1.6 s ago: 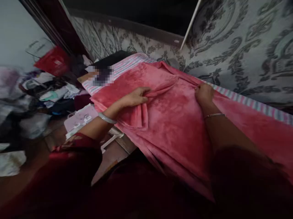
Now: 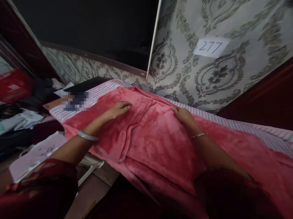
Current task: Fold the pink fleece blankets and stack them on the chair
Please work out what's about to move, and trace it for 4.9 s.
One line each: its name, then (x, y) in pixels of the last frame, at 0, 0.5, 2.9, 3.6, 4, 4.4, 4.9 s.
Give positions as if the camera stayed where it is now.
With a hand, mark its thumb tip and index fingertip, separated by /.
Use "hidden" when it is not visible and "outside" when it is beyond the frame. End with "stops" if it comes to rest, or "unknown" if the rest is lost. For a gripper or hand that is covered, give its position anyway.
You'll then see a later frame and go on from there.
pink fleece blanket: (153, 134) (159, 134) (154, 136) (155, 136) (156, 132) (157, 128) (160, 131)
left hand: (131, 107)/(133, 105) (131, 110)/(131, 103) (162, 108)/(161, 103) (163, 111)/(162, 104) (166, 109)/(164, 103) stops
right hand: (173, 109)/(175, 112) (180, 109)/(181, 111) (248, 131)/(248, 133) (266, 136)/(262, 139) unknown

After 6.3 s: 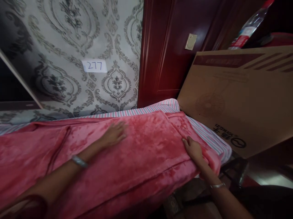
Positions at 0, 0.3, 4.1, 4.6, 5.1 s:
pink fleece blanket: (98, 157) (102, 154) (49, 191) (54, 185) (50, 190)
left hand: (125, 135)/(127, 126) (137, 133)/(138, 126) unknown
right hand: (183, 139)/(184, 142) (184, 139)/(183, 139) (112, 184)/(103, 182) (100, 190)/(82, 190) (77, 204)/(61, 208)

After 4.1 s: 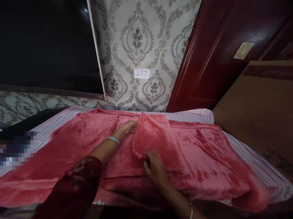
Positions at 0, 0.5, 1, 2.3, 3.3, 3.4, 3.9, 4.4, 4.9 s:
right hand: (147, 161)/(141, 157) (143, 159)/(135, 154) (126, 164)/(119, 161) (174, 175)/(170, 154) (173, 179)/(167, 158) (173, 178)/(167, 157) (174, 178)/(167, 158) (174, 178)/(167, 158) (157, 129)/(157, 120)

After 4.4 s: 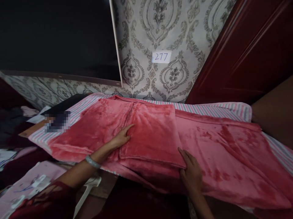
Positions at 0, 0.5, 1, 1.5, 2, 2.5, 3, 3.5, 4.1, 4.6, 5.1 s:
left hand: (128, 138)/(133, 125) (147, 126)/(144, 115) (149, 135)/(150, 122) (149, 113)/(147, 107) (148, 113)/(142, 107) (149, 139)/(148, 123) (143, 155)/(142, 138) (119, 129)/(122, 120) (128, 126)/(126, 118) (129, 148)/(129, 138) (127, 142)/(125, 145)
right hand: (184, 168)/(179, 149) (172, 118)/(173, 109) (160, 113)/(162, 108) (159, 107)/(162, 104) (160, 110)/(163, 106) (159, 129)/(161, 119) (161, 144)/(162, 134) (176, 143)/(178, 135) (176, 143)/(178, 135) (176, 143)/(179, 135) (177, 147)/(180, 137)

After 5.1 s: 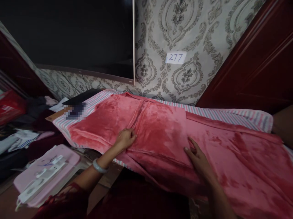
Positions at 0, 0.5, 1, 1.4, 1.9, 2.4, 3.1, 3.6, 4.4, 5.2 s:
pink fleece blanket: (134, 125) (135, 124) (133, 125) (131, 125) (133, 124) (134, 124) (134, 125) (134, 127) (135, 126) (106, 117)
left hand: (135, 135)/(133, 138) (133, 136)/(134, 135) (164, 163)/(172, 142) (170, 160)/(172, 146) (179, 152)/(184, 148) (176, 153)/(184, 150) (191, 160)/(192, 159) (196, 166)/(194, 165) (184, 163)/(184, 157) (82, 117)/(80, 117)
right hand: (184, 146)/(187, 137) (184, 147)/(187, 137) (187, 142)/(188, 133) (187, 143)/(184, 138) (186, 116)/(188, 108) (181, 110)/(181, 108) (181, 110)/(180, 108) (183, 109)/(182, 109) (180, 120)/(180, 120) (110, 93)/(113, 86)

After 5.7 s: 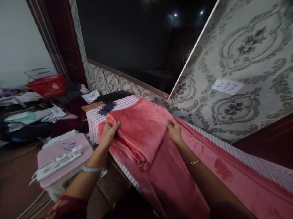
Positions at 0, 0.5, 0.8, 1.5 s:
pink fleece blanket: (138, 130) (138, 131) (138, 128) (165, 139)
left hand: (121, 121)/(117, 118) (118, 127)/(114, 125) (113, 120)/(108, 120) (139, 146)/(135, 144)

